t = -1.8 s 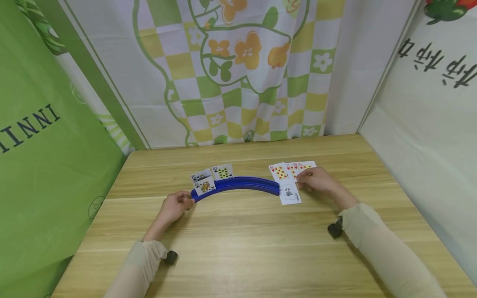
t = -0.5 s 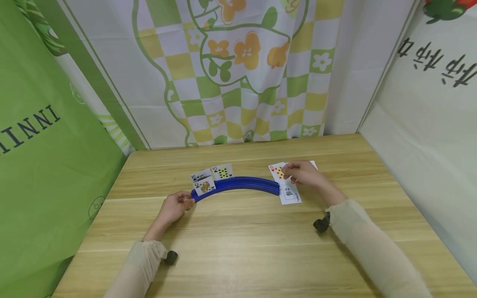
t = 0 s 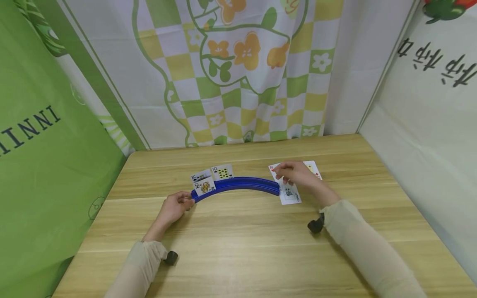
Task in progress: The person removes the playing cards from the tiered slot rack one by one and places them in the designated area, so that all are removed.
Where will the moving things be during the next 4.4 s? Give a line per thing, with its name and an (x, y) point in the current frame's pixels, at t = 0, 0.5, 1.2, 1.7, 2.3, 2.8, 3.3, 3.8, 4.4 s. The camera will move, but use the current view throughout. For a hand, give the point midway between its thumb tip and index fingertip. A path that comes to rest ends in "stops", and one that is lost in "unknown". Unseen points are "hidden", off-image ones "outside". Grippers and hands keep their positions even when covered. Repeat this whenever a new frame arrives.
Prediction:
right hand: (279, 171) (271, 171) (260, 171) (253, 169) (245, 168) (240, 167) stops

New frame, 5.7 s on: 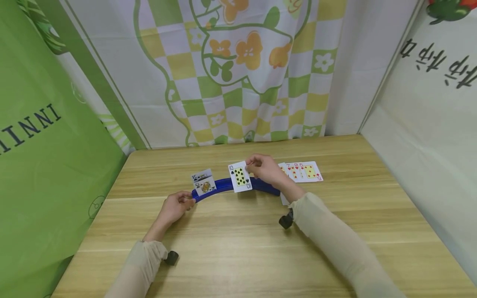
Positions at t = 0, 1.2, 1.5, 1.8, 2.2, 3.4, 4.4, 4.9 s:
ten of spades playing card: (240, 177) (258, 177) (263, 178) (267, 178) (273, 179) (293, 182) (298, 189) (299, 192)
right hand: (248, 166) (267, 167) (272, 167) (277, 167) (282, 168) (302, 171) (307, 179) (310, 179)

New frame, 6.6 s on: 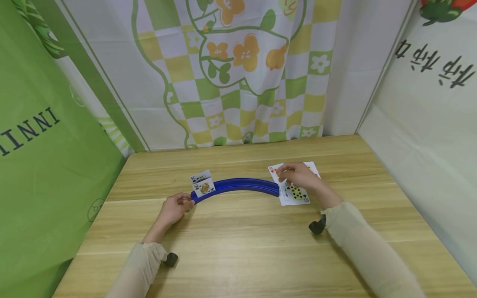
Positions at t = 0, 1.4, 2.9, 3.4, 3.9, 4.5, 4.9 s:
right hand: (281, 173) (248, 175) (228, 180) (222, 181) (219, 181) stops

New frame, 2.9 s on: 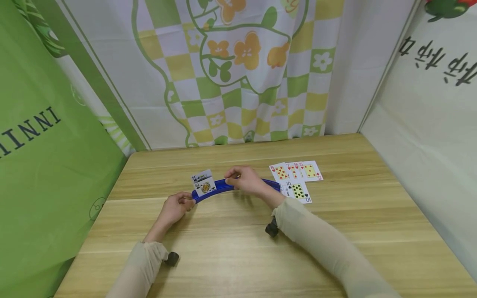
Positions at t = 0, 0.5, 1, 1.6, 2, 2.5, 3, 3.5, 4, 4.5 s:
queen of clubs playing card: (206, 187) (206, 187) (206, 187) (206, 187) (206, 188) (208, 186) (213, 188) (218, 186) (226, 184) (234, 183)
right hand: (229, 179) (224, 180) (220, 180) (218, 182) (217, 182) (220, 179) (224, 179) (230, 178) (236, 176) (244, 174)

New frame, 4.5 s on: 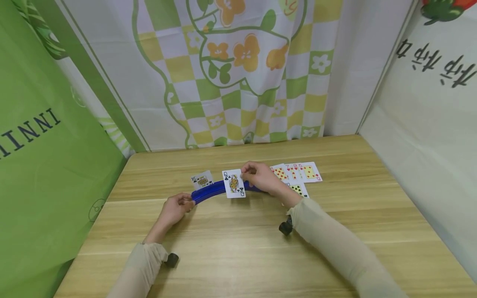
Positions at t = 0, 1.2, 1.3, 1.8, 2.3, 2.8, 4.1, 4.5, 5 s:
queen of clubs playing card: (234, 184) (252, 181) (254, 182) (262, 181) (272, 180) (281, 180) (300, 185) (303, 190) (303, 193)
right hand: (244, 175) (262, 172) (264, 172) (272, 171) (283, 171) (291, 171) (309, 175) (312, 178) (317, 181)

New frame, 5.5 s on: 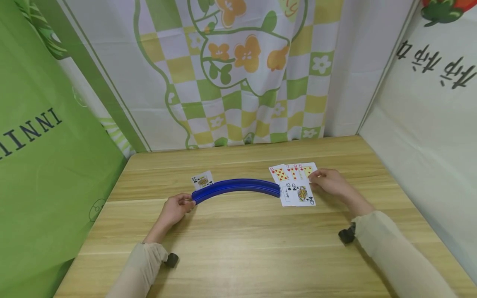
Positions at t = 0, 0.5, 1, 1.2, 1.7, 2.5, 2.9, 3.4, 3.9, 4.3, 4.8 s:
right hand: (313, 179) (305, 176) (298, 175) (294, 174) (282, 172) (267, 171) (259, 170) (250, 171) (241, 172) (233, 173) (226, 173)

